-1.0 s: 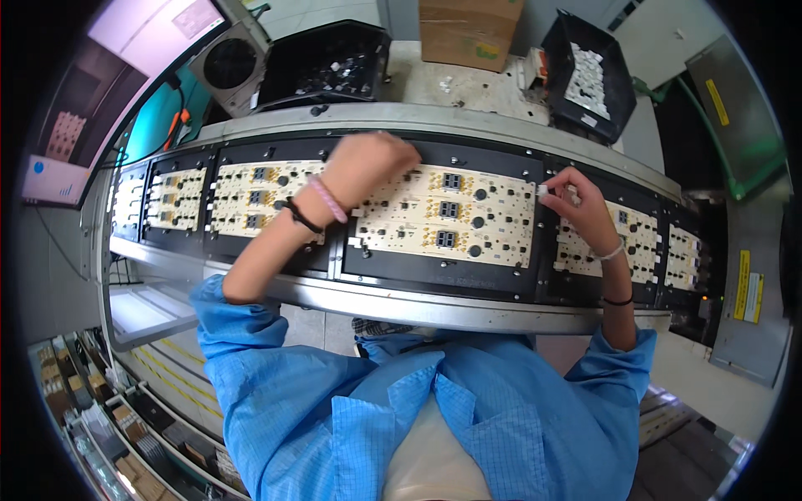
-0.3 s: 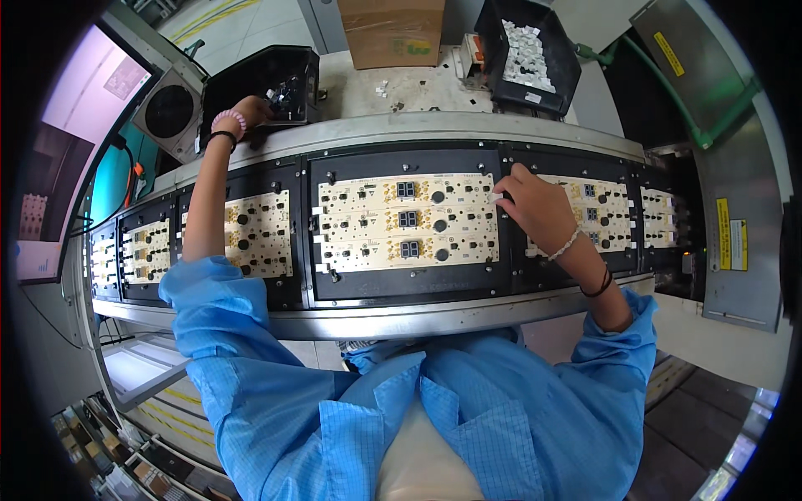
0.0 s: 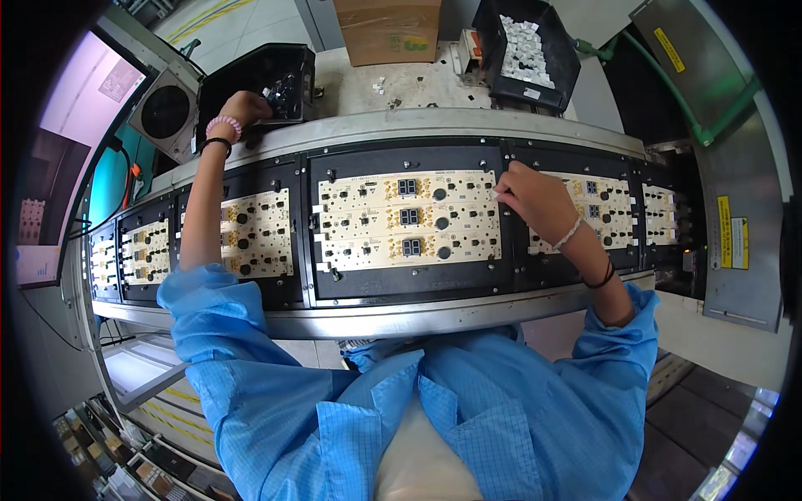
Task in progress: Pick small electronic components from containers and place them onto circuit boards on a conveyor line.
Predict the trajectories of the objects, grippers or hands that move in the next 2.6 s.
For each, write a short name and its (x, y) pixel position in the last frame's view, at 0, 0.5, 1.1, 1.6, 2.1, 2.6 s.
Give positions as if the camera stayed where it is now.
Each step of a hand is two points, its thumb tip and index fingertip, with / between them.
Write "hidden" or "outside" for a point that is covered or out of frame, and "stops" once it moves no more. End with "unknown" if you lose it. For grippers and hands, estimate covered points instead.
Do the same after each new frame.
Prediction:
handful of small white connectors: (576, 154) (596, 145) (547, 172) (586, 170) (620, 170) (614, 168)
left hand: (265, 113)/(264, 110) (262, 99)/(273, 87) (356, 210)/(363, 187) (492, 222)/(501, 219) (564, 221)/(572, 203) (571, 224)/(574, 211)
right hand: (501, 198)/(506, 191) (592, 130)/(571, 124) (549, 156)/(527, 154) (588, 131)/(574, 124) (615, 144)/(609, 133) (607, 145)/(599, 132)

